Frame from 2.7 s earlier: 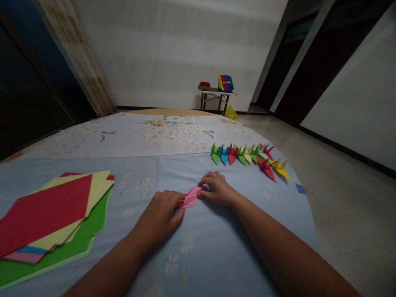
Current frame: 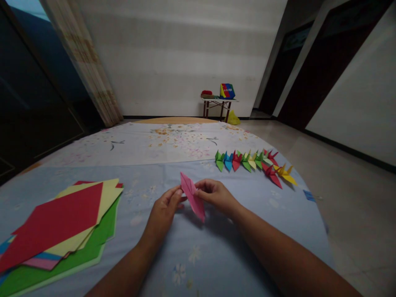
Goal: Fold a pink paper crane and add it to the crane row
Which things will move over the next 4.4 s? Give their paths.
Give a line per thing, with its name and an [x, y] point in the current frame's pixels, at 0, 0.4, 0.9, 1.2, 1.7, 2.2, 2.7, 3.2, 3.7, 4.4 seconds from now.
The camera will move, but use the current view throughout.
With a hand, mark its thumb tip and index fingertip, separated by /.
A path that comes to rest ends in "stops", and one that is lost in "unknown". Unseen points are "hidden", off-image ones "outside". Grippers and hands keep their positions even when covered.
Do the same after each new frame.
left hand: [183, 190]/[187, 187] [192, 210]/[197, 207] [194, 207]/[195, 203] [191, 207]/[191, 202] [190, 206]/[193, 199] [196, 212]/[196, 209] [185, 210]/[189, 200] [191, 208]/[189, 197] [179, 209]/[188, 200] [184, 215]/[192, 204]
right hand: [194, 193]/[192, 190] [197, 199]/[192, 198] [195, 209]/[197, 188] [202, 207]/[202, 185] [203, 201]/[198, 194] [200, 206]/[194, 196] [205, 197]/[197, 190] [196, 203]/[191, 191] [195, 199]/[192, 195] [194, 194]/[197, 194]

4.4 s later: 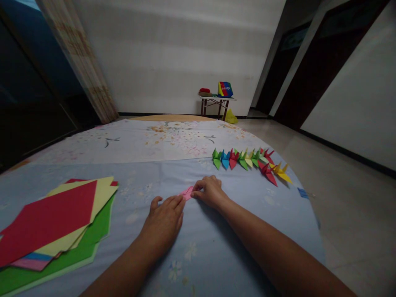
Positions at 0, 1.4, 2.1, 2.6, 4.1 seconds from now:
pink folded origami paper: [186, 195] [184, 196] [181, 185] [183, 189] [179, 187]
left hand: [181, 213]/[189, 202] [178, 204]/[178, 198] [179, 193]/[174, 193] [182, 194]/[183, 196] [180, 195]/[180, 200]
right hand: [191, 193]/[194, 192] [197, 192]/[191, 177] [190, 186]/[193, 182] [187, 190]/[190, 185] [184, 195]/[184, 195]

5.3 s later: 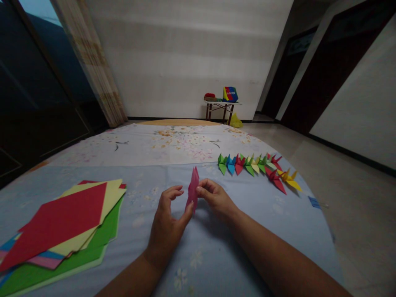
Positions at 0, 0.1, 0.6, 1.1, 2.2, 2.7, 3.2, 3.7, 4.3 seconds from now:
pink folded origami paper: [193, 191] [193, 191] [192, 199] [192, 200] [191, 196] [189, 196] [189, 198] [190, 202] [194, 211]
left hand: [189, 204]/[183, 194] [190, 204]/[185, 196] [187, 196]/[183, 194] [190, 201]/[190, 201] [190, 202]/[191, 199] [189, 198]/[188, 195] [190, 198]/[190, 194] [191, 201]/[181, 193] [193, 213]/[195, 211]
right hand: [198, 189]/[199, 190] [198, 190]/[198, 189] [197, 194]/[196, 194] [193, 196]/[195, 197] [192, 194]/[195, 195] [192, 193]/[195, 194] [192, 195]/[195, 194] [190, 199]/[194, 193] [196, 209]/[197, 193]

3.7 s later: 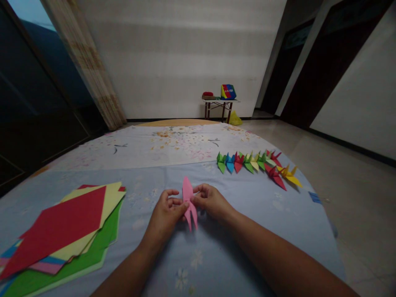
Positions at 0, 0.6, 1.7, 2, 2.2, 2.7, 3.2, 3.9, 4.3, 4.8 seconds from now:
pink folded origami paper: [189, 202] [194, 211] stops
left hand: [190, 202]/[180, 194] [193, 213]/[194, 211] [192, 217]/[199, 205] [191, 217]/[199, 204] [191, 218]/[200, 205] stops
right hand: [189, 199]/[193, 193] [196, 208]/[197, 193] [198, 194]/[197, 196] [195, 189]/[195, 191] [195, 188]/[196, 192] [200, 184]/[198, 186] [200, 194]/[197, 194] [196, 189]/[196, 188] [195, 190]/[196, 189] [193, 189]/[196, 180]

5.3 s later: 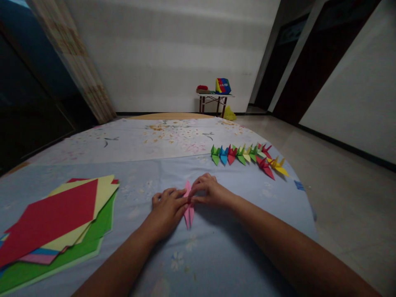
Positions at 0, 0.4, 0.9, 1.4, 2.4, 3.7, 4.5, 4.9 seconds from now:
left hand: [186, 206]/[193, 200] [186, 208]/[193, 199] [180, 208]/[193, 197] [182, 210]/[194, 198] [186, 223]/[192, 201] [187, 208]/[192, 198] stops
right hand: [190, 202]/[188, 197] [194, 216]/[191, 213] [188, 233]/[192, 215] [191, 226]/[192, 224] [191, 225]/[188, 225] [205, 199]/[200, 190] [195, 223]/[190, 220] [192, 227]/[189, 225]

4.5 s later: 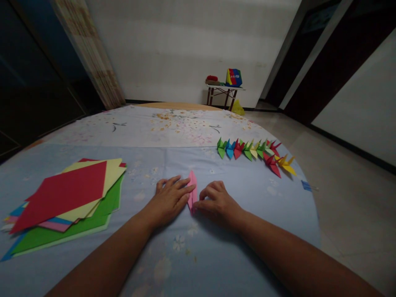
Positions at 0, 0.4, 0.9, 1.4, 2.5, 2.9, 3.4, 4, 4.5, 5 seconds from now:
left hand: [189, 196]/[197, 187] [189, 196]/[197, 187] [191, 199]/[197, 187] [190, 202]/[197, 187] [189, 204]/[197, 187] [193, 197]/[196, 186] [193, 199]/[196, 186] [191, 199]/[196, 187] stops
right hand: [198, 210]/[193, 207] [194, 214]/[192, 211] [197, 218]/[193, 216] [200, 209]/[195, 205] [196, 208]/[197, 206] [195, 210]/[198, 207] [199, 212]/[199, 211] [193, 217]/[197, 212] stops

